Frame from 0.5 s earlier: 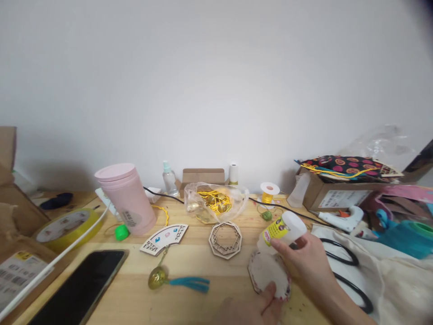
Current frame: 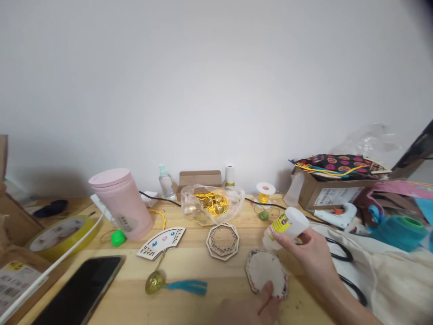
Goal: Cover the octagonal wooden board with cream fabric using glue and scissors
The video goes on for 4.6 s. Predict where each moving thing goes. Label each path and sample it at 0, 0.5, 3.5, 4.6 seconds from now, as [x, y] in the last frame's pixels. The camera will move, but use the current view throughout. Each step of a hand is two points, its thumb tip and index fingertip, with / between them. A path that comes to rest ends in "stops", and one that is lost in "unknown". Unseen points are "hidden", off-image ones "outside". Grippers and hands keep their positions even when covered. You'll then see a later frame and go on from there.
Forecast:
white glue bottle with yellow label: [285, 227] [279, 233] [275, 239] [274, 241]
right hand: [273, 231]/[276, 229] [267, 239]/[268, 237] [266, 252]/[270, 246] [267, 253]/[267, 243]

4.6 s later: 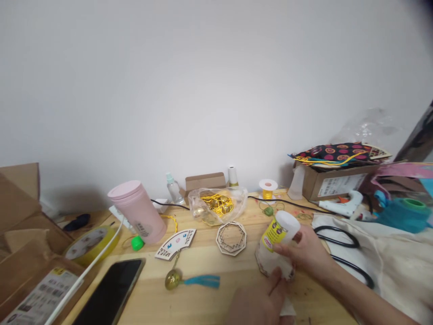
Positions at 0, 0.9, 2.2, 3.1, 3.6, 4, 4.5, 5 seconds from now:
white glue bottle with yellow label: [277, 234] [292, 216] [285, 239] [284, 242] [284, 243] [288, 244] [281, 244] [287, 245]
left hand: outside/[289, 279] [287, 304]/outside [246, 273]/[266, 261] [250, 270]/[264, 267] [249, 271]/[265, 262] [249, 270]/[265, 262] [247, 270]/[262, 268] [249, 272]/[265, 261]
right hand: [271, 245]/[271, 236] [293, 214]/[285, 209] [275, 260]/[277, 242] [275, 264]/[276, 246] [279, 267]/[277, 248] [283, 271]/[278, 253] [276, 267]/[276, 249] [280, 271]/[279, 253]

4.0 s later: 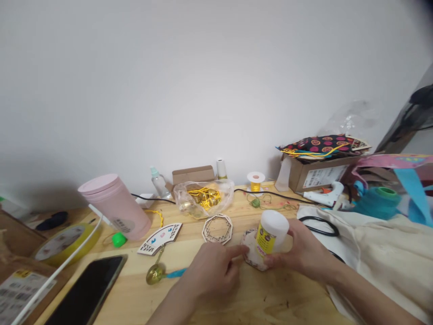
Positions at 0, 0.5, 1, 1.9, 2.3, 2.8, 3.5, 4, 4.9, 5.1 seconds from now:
white glue bottle with yellow label: [270, 235] [264, 235] [268, 235] [283, 223] [281, 235] [289, 237] [294, 231] [295, 230] [299, 225] [295, 228]
right hand: [263, 260]/[260, 243] [257, 257]/[259, 240] [260, 261]/[260, 244] [272, 248]/[271, 231] [271, 258]/[267, 238] [276, 260]/[271, 237] [280, 252]/[278, 235] [281, 249]/[279, 234] [285, 246]/[285, 233] [283, 247]/[283, 232]

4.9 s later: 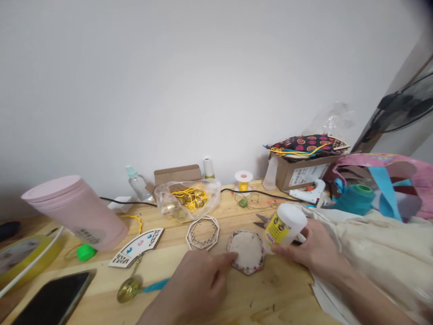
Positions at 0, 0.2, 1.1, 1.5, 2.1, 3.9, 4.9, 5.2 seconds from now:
white glue bottle with yellow label: [285, 227] [281, 230] [282, 229] [281, 231] [283, 225] [286, 215] [278, 214] [277, 211]
right hand: [271, 250]/[271, 235] [269, 251]/[269, 235] [271, 243]/[272, 232] [271, 247]/[270, 232] [274, 237]/[274, 226] [273, 225]/[276, 216] [271, 231]/[269, 215] [269, 225]/[268, 215]

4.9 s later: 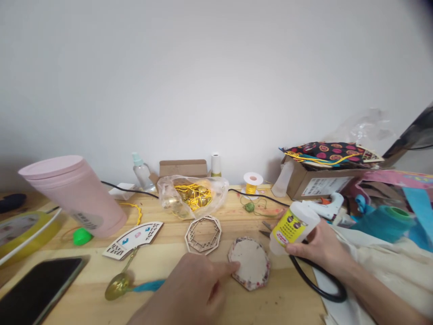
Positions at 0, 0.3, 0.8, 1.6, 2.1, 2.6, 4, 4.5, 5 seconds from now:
white glue bottle with yellow label: [293, 227] [291, 223] [292, 229] [303, 212] [285, 222] [286, 219] [294, 224] [285, 223] [294, 217]
right hand: [283, 245]/[280, 226] [280, 238]/[279, 225] [284, 245]/[280, 228] [285, 223]/[286, 215] [270, 235]/[273, 220] [269, 230]/[275, 215] [282, 238]/[281, 224] [269, 236]/[272, 219] [276, 226]/[279, 209]

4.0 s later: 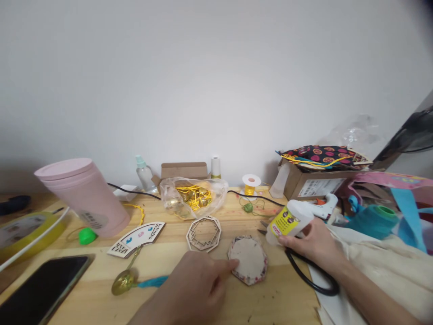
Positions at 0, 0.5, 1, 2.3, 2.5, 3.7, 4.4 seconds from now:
white glue bottle with yellow label: [289, 222] [281, 221] [289, 216] [287, 210] stops
cream fabric piece: hidden hidden hidden [216, 295] [225, 295] [257, 261] [253, 268]
left hand: [221, 277]/[240, 273] [221, 277]/[240, 272] [221, 277]/[241, 269] [227, 257]/[225, 234] [230, 274]/[230, 231] [243, 248]/[243, 259] [234, 251]/[236, 260]
right hand: [278, 235]/[278, 222] [266, 233]/[269, 218] [272, 224]/[276, 209] [273, 215]/[268, 218] [251, 276]/[236, 241] [265, 255]/[255, 230] [262, 249]/[246, 228]

